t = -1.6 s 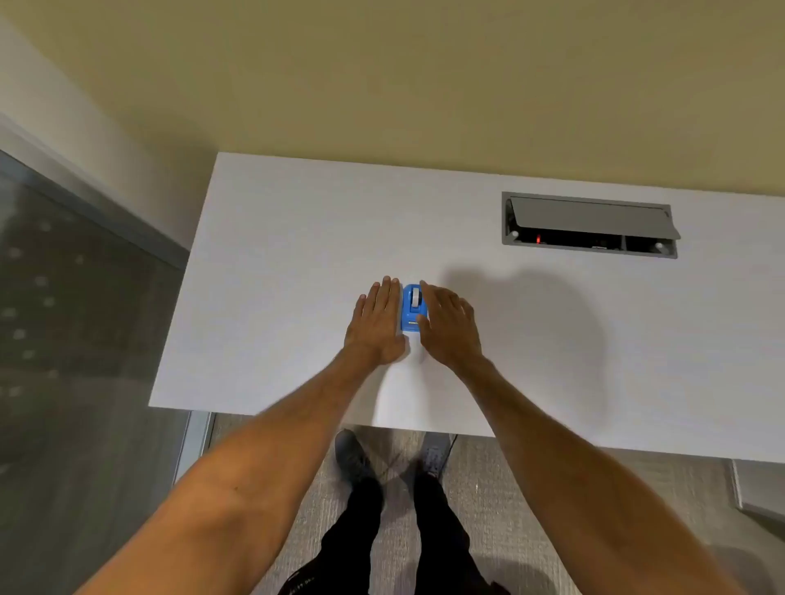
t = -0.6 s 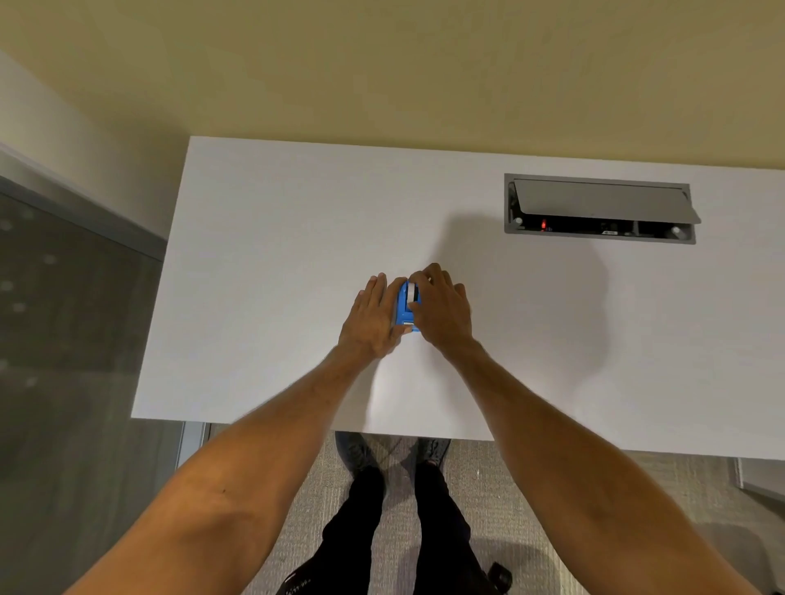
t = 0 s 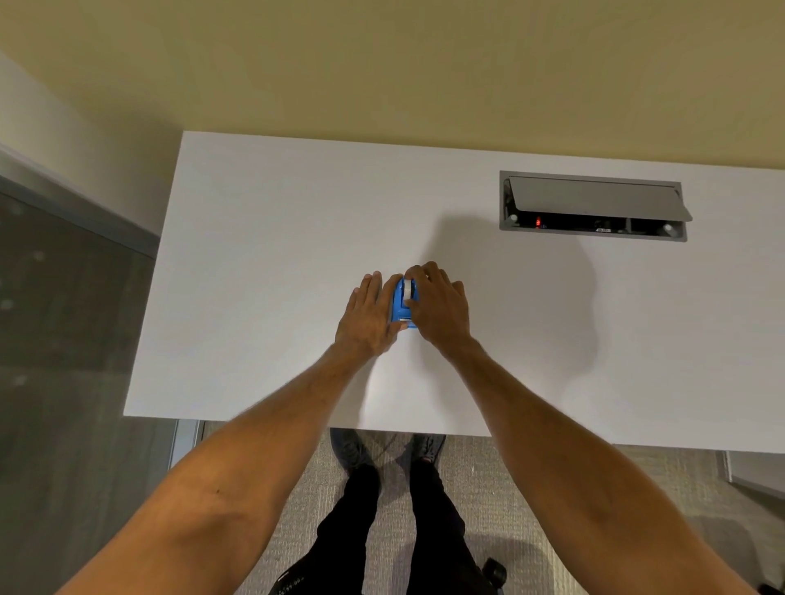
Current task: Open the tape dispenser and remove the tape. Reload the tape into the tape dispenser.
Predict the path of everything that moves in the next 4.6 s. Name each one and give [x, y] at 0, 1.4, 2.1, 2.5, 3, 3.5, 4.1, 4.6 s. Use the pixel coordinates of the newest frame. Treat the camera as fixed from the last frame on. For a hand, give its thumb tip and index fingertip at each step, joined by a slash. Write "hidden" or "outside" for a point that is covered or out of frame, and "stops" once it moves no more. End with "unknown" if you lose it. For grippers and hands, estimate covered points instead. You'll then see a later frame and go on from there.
thin white tape roll: [407, 290] [418, 316] [420, 313] [402, 306] [348, 292] [334, 282] stops
black tape spindle: hidden hidden [433, 321] [432, 312] [412, 292] [390, 288] [395, 293] [436, 300]
left hand: [412, 315]/[390, 277] [420, 334]/[410, 324] [421, 330]/[411, 315] [407, 319]/[395, 298] [355, 303]/[351, 284] [335, 292]/[328, 274] [348, 295]/[328, 270] [420, 305]/[407, 275]
right hand: [409, 296]/[412, 274] [434, 334]/[432, 311] [441, 330]/[437, 316] [443, 319]/[438, 308] [417, 298]/[419, 291] [393, 296]/[394, 287] [397, 301]/[399, 292] [438, 307]/[441, 297]

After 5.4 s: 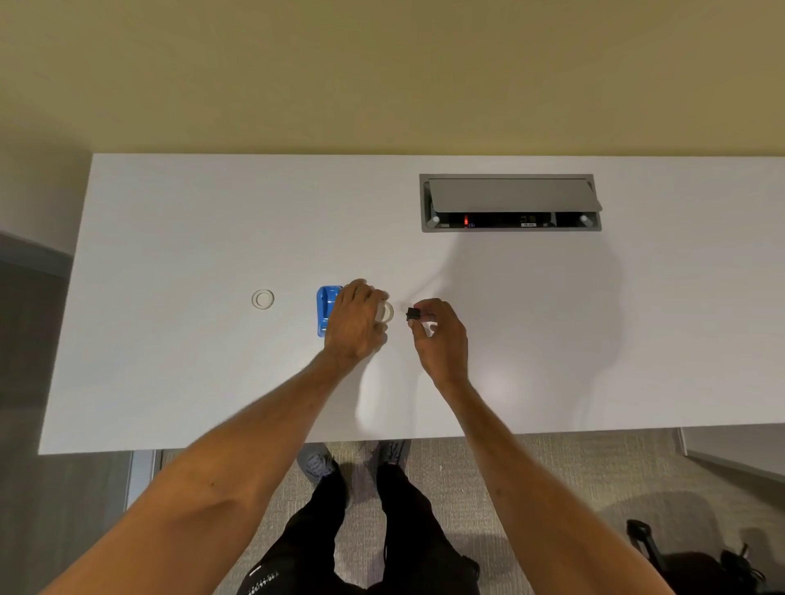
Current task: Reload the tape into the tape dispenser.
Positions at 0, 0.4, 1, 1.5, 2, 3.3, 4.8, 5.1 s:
black tape spindle: [413, 314] [405, 309] [369, 313] [356, 317] [353, 319] [335, 305] [315, 307] hidden
cream tape roll: [385, 312] [383, 314] [349, 310] [349, 315] [345, 315] [333, 304] [326, 305] [324, 309]
left hand: [383, 326]/[383, 294] [388, 322]/[383, 301] [350, 321]/[339, 293] [345, 327]/[340, 303] [344, 332]/[336, 308] [326, 319]/[337, 306] [316, 323]/[314, 291] [315, 329]/[314, 295]
right hand: [415, 320]/[418, 311] [410, 320]/[410, 308] [378, 319]/[377, 306] [363, 324]/[363, 309] [360, 324]/[360, 316] [348, 307]/[347, 295] [314, 307]/[327, 315] [316, 309]/[325, 314]

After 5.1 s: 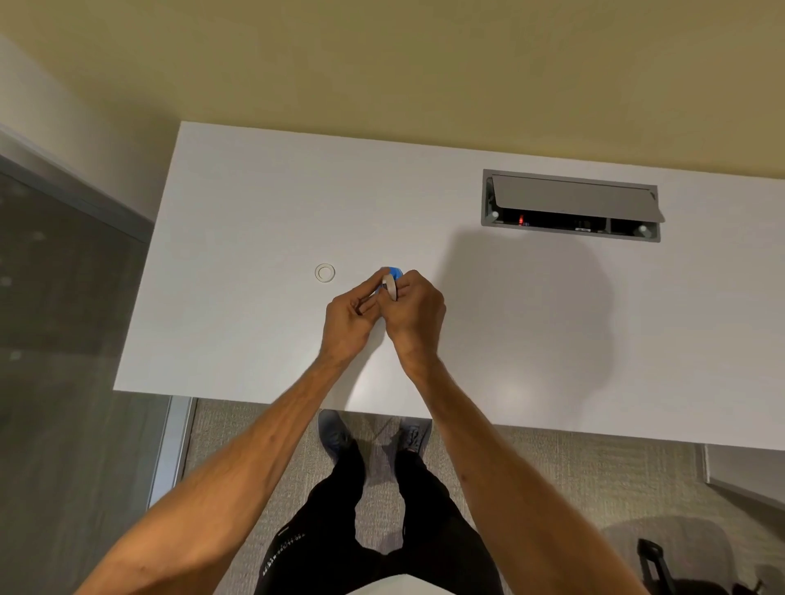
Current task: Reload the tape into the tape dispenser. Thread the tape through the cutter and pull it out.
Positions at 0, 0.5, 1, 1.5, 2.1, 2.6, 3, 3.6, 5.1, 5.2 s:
blue tape dispenser: [394, 277] [394, 277] [394, 277] [394, 277] [383, 287] [383, 287] [384, 288] [385, 291] stops
left hand: [384, 303]/[386, 271] [385, 304]/[384, 275] [392, 301]/[386, 275] [394, 288]/[388, 267] [399, 319]/[384, 269] [395, 306]/[387, 277] [393, 306]/[386, 275] [392, 308]/[388, 274] [384, 285]/[385, 264] [383, 284]/[384, 265]
right hand: [387, 285]/[394, 290] [387, 286]/[396, 293] [394, 307]/[397, 277] [390, 288]/[391, 263] [391, 282]/[398, 262] [390, 283]/[395, 265] [389, 284]/[395, 266] [390, 281]/[396, 269] [410, 280]/[406, 282] [408, 281]/[404, 280]

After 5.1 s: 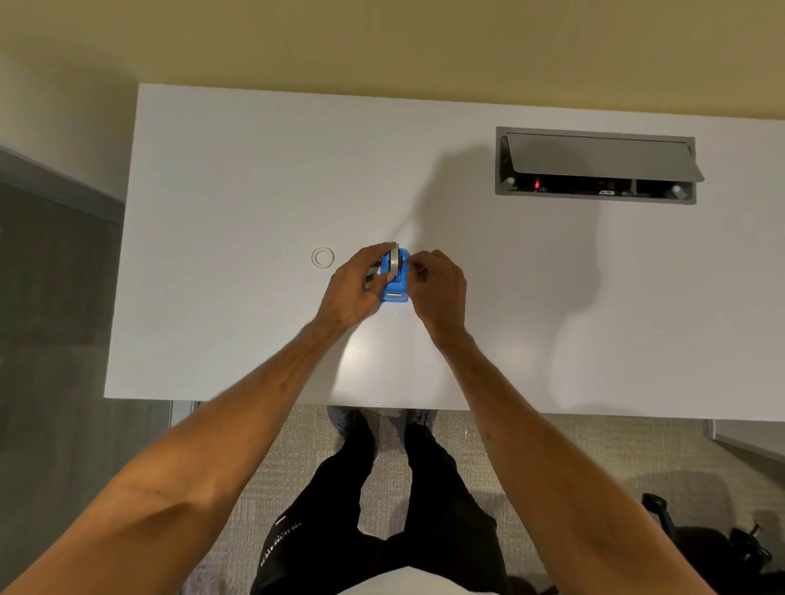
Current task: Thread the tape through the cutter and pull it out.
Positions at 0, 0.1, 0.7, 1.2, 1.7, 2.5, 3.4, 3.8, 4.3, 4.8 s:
right hand: [418, 264]/[414, 266] [417, 265]/[412, 264] [399, 275]/[402, 253] [393, 275]/[400, 247] [401, 274]/[402, 250] [398, 259]/[403, 254] [394, 274]/[399, 252] [395, 267]/[403, 253] stops

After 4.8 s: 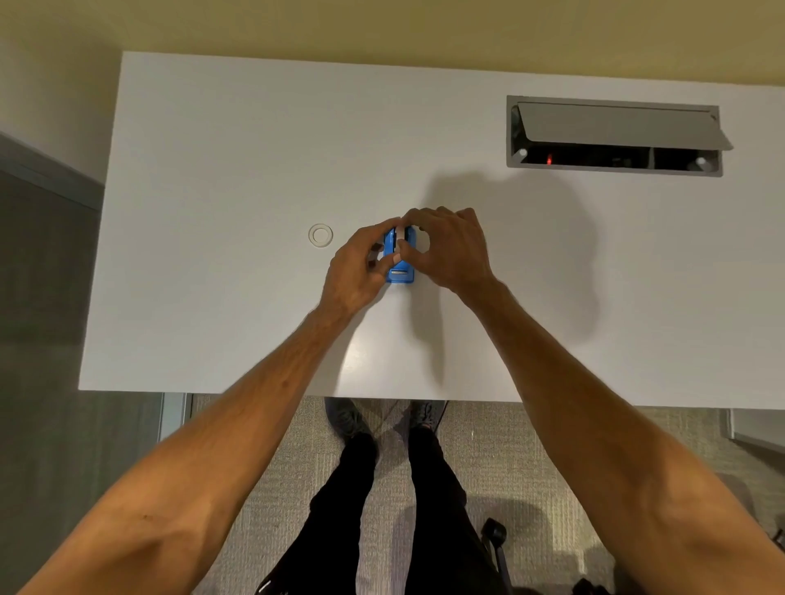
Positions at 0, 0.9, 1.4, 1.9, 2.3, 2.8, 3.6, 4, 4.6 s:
right hand: [404, 235]/[408, 224] [405, 240]/[409, 230] [408, 231]/[409, 229] [407, 232]/[409, 232] [409, 232]/[410, 228] [411, 224]/[411, 228] [420, 224]/[417, 231] [423, 249]/[413, 225] [408, 247]/[410, 225]

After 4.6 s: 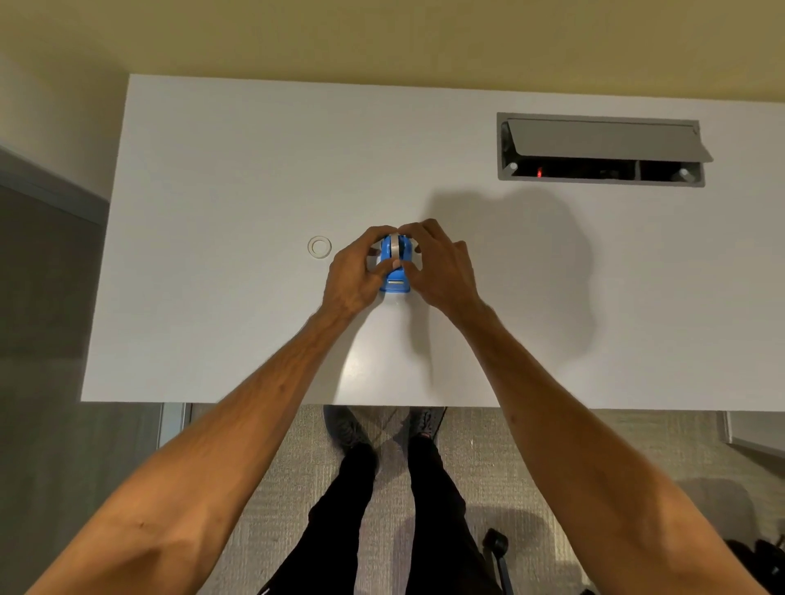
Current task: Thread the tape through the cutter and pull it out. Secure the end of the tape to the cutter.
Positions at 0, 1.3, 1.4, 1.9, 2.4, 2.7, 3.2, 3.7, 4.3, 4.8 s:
right hand: [404, 257]/[406, 236] [399, 260]/[408, 236] [398, 261]/[407, 238] [400, 258]/[409, 245] [401, 260]/[404, 242] [411, 257]/[404, 244] [409, 249]/[408, 244] [421, 247]/[416, 233] [398, 265]/[413, 245] [405, 273]/[419, 251]

